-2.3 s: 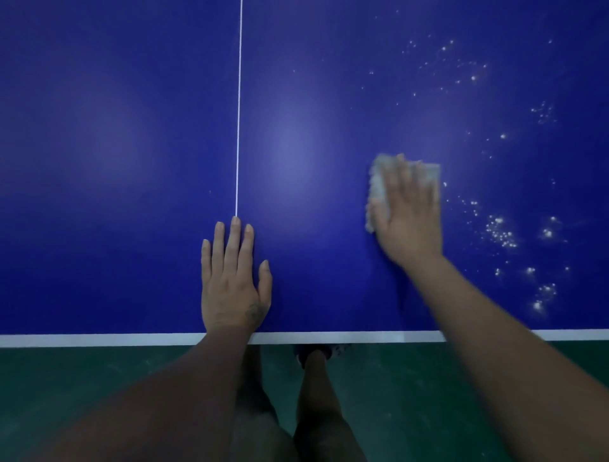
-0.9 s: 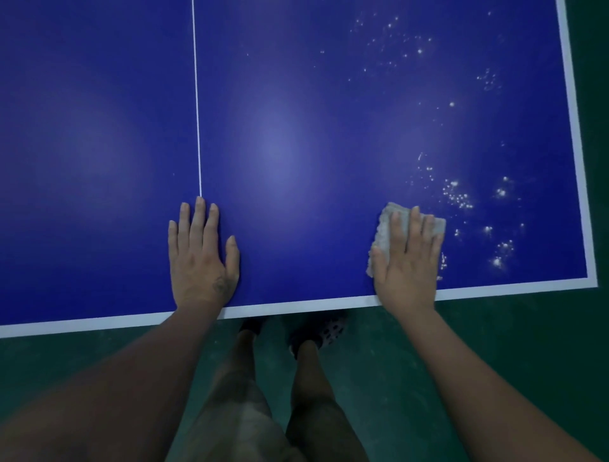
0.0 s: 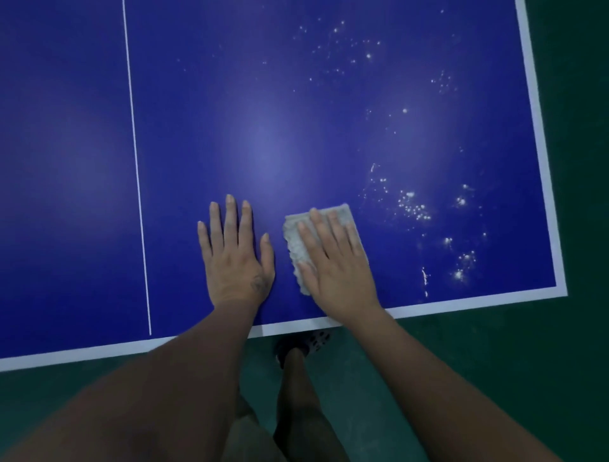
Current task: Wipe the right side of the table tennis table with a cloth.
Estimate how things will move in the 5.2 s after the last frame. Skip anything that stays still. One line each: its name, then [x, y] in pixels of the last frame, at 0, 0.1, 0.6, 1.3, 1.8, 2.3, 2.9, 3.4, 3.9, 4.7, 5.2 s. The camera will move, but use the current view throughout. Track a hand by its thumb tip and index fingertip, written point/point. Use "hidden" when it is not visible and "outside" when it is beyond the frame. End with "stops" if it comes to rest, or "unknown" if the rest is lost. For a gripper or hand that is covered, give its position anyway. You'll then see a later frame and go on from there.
light blue-grey cloth: [324, 248] [327, 223] [335, 246] [366, 261] [368, 286] [424, 223] [470, 211] [410, 217] [519, 245] [518, 262] [548, 267]
left hand: [262, 234]/[236, 203] [261, 234]/[237, 203] [259, 234]/[237, 204] [260, 234]/[236, 203] [261, 234]/[237, 203] [260, 235]/[236, 203] [263, 234]/[238, 203] [262, 236]/[237, 209] [349, 239]/[311, 219] stops
right hand: [306, 256]/[309, 218] [314, 236]/[313, 199] [317, 260]/[317, 221] [349, 270]/[351, 234] [347, 288]/[366, 254] [406, 220]/[428, 193] [451, 210]/[473, 185] [391, 224]/[400, 188] [498, 248]/[508, 218] [498, 265]/[511, 233] [528, 271]/[538, 237]

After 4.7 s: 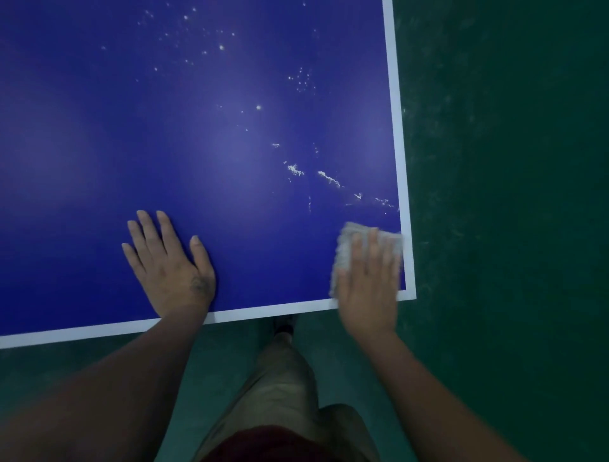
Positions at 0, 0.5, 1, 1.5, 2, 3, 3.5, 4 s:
light blue-grey cloth: [367, 264] [395, 269] [390, 204] [405, 189] [335, 251] [378, 190] [317, 149] [289, 159]
left hand: [188, 238]/[150, 216] [189, 238]/[150, 218] [236, 241]/[195, 235] [241, 237]/[197, 235] [240, 237]/[198, 233] stops
right hand: [349, 266]/[365, 235] [377, 273]/[390, 240] [373, 209]/[382, 174] [390, 199]/[394, 164] [325, 269]/[312, 237] [363, 204]/[354, 169] [307, 167]/[291, 133] [286, 175]/[259, 151]

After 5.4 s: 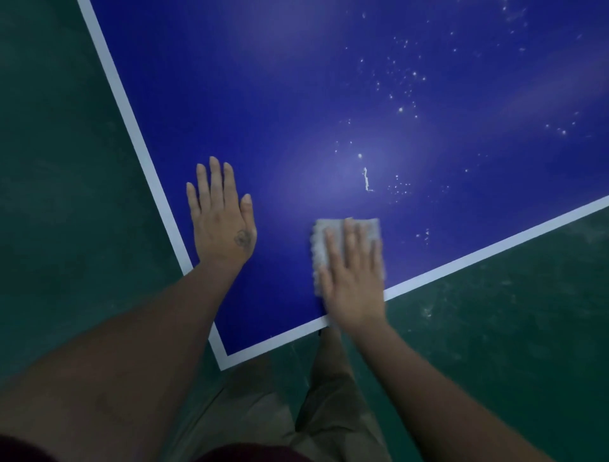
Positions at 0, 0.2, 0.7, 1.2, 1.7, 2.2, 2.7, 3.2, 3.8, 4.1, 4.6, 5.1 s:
light blue-grey cloth: [347, 256] [291, 289] [389, 243] [418, 192] [347, 150] [314, 129] [351, 123] [385, 60] [270, 13] [348, 41] [401, 35] outside
left hand: [241, 193]/[219, 165] [243, 192]/[220, 164] [243, 194]/[218, 164] [258, 177]/[217, 158] [250, 181]/[216, 159] [253, 183]/[219, 160] [252, 183]/[218, 160] [244, 160]/[211, 151] [243, 136]/[206, 122] [245, 134]/[207, 119] [273, 112]/[255, 95] [306, 86]/[272, 66]
right hand: [327, 263]/[338, 227] [271, 307]/[272, 268] [368, 250]/[376, 215] [399, 202]/[405, 167] [333, 163]/[329, 129] [295, 140]/[295, 106] [332, 130]/[337, 97] [367, 67]/[377, 34] [251, 24]/outside [328, 48]/[334, 14] [380, 41]/[385, 11] outside

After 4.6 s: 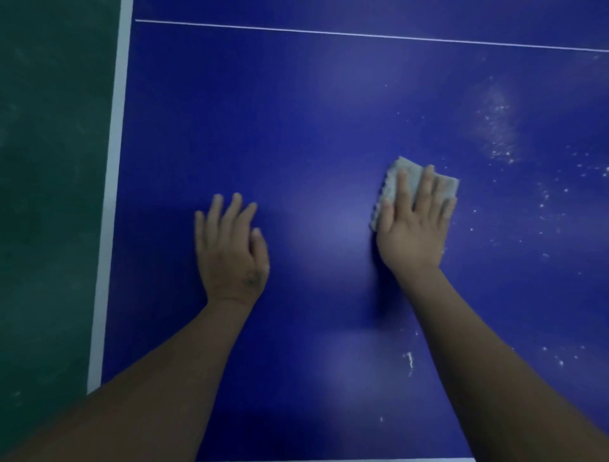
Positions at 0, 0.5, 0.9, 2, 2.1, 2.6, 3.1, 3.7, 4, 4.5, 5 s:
light blue-grey cloth: [414, 201] [435, 123] [345, 96] [486, 82] [484, 95] [476, 115] [394, 173] [434, 210] [482, 193] [470, 224] [405, 289]
left hand: [251, 228]/[242, 202] [298, 212]/[271, 180] [294, 213]/[270, 181] [294, 214]/[270, 183] [294, 214]/[271, 183] [294, 213]/[270, 181] [296, 212]/[271, 181] [296, 212]/[273, 181] [295, 220]/[274, 192] [314, 305]/[292, 269] [310, 304]/[291, 268]
right hand: [390, 199]/[408, 169] [412, 123]/[431, 94] [320, 98]/[331, 64] [468, 75]/[491, 52] [462, 89]/[488, 66] [456, 110]/[476, 83] [373, 183]/[377, 147] [411, 218]/[415, 183] [461, 186]/[484, 157] [447, 226]/[458, 194] [381, 301]/[388, 263]

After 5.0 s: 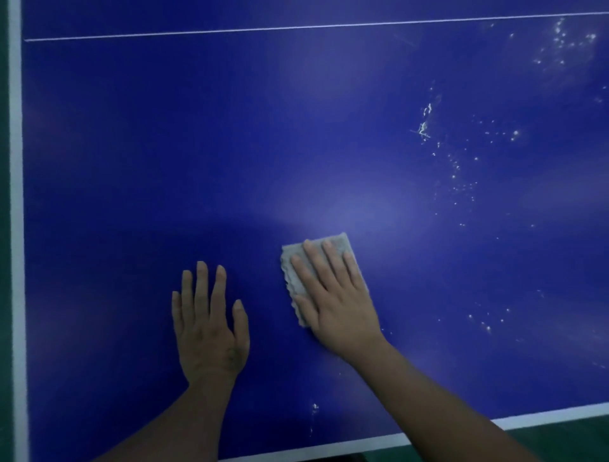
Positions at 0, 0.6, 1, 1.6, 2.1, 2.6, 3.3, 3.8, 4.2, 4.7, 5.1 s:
light blue-grey cloth: [324, 276] [313, 269] [406, 250] [400, 298] [322, 385] [287, 398] [322, 418] [450, 372] [466, 387] [415, 341] [499, 346]
left hand: [233, 303]/[211, 269] [233, 303]/[211, 269] [233, 303]/[212, 269] [221, 305]/[216, 281] [210, 387]/[194, 350] [209, 389]/[195, 350] [213, 387]/[199, 351] [340, 327]/[312, 294] [339, 322]/[313, 290] [338, 320]/[313, 289] [335, 290]/[300, 268]
right hand: [302, 291]/[303, 252] [290, 278]/[296, 239] [385, 249]/[405, 220] [378, 299]/[396, 268] [302, 394]/[303, 355] [264, 403]/[276, 362] [298, 431]/[300, 388] [427, 375]/[439, 336] [442, 397]/[444, 356] [391, 351]/[397, 312] [474, 353]/[483, 315]

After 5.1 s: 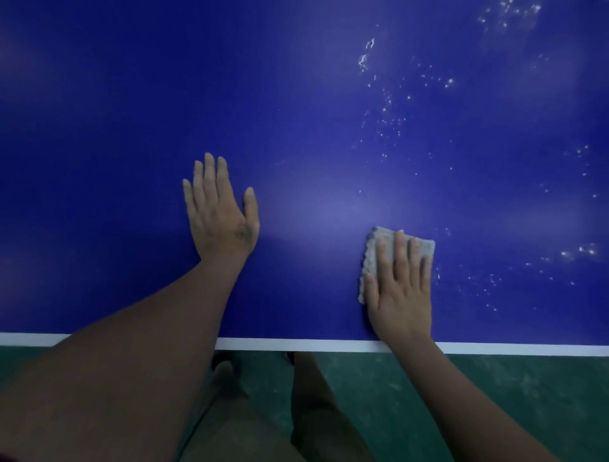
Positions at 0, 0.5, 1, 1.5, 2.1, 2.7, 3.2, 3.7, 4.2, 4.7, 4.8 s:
light blue-grey cloth: [396, 269] [334, 175] [292, 149] [392, 163] [402, 136] [364, 71] [348, 52] [370, 52] [433, 21] outside outside
left hand: [244, 187]/[213, 159] [238, 188]/[214, 157] [236, 189]/[211, 160] [236, 189]/[212, 160] [244, 165]/[221, 140] [271, 103]/[236, 79] [300, 83]/[272, 52] stops
right hand: [373, 274]/[387, 240] [311, 183]/[320, 148] [267, 155]/[275, 119] [371, 164]/[392, 137] [382, 132]/[402, 105] [340, 74]/[353, 43] [325, 55]/[335, 23] [348, 52]/[361, 23] [414, 16]/outside outside outside

